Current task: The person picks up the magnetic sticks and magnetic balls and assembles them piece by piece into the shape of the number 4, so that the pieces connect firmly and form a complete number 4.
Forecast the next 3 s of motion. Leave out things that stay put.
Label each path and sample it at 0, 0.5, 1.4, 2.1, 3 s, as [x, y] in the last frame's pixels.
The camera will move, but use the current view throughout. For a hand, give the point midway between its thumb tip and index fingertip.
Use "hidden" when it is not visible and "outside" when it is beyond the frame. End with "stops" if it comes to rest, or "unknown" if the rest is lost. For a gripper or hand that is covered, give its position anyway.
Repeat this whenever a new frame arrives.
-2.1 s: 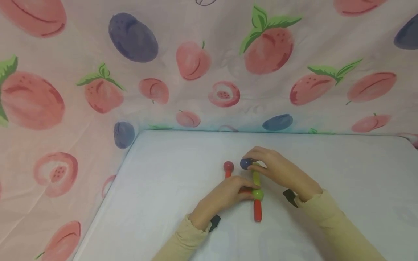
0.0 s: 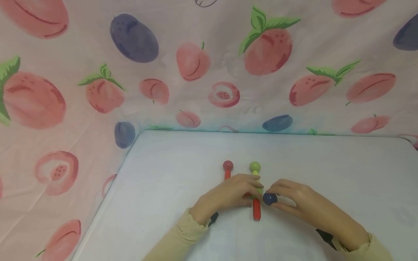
dark blue magnetic ball: [270, 198] [269, 210] [264, 227] [260, 227] [259, 227]
right hand: [269, 203] [269, 214] [263, 230] [260, 231] [258, 228]

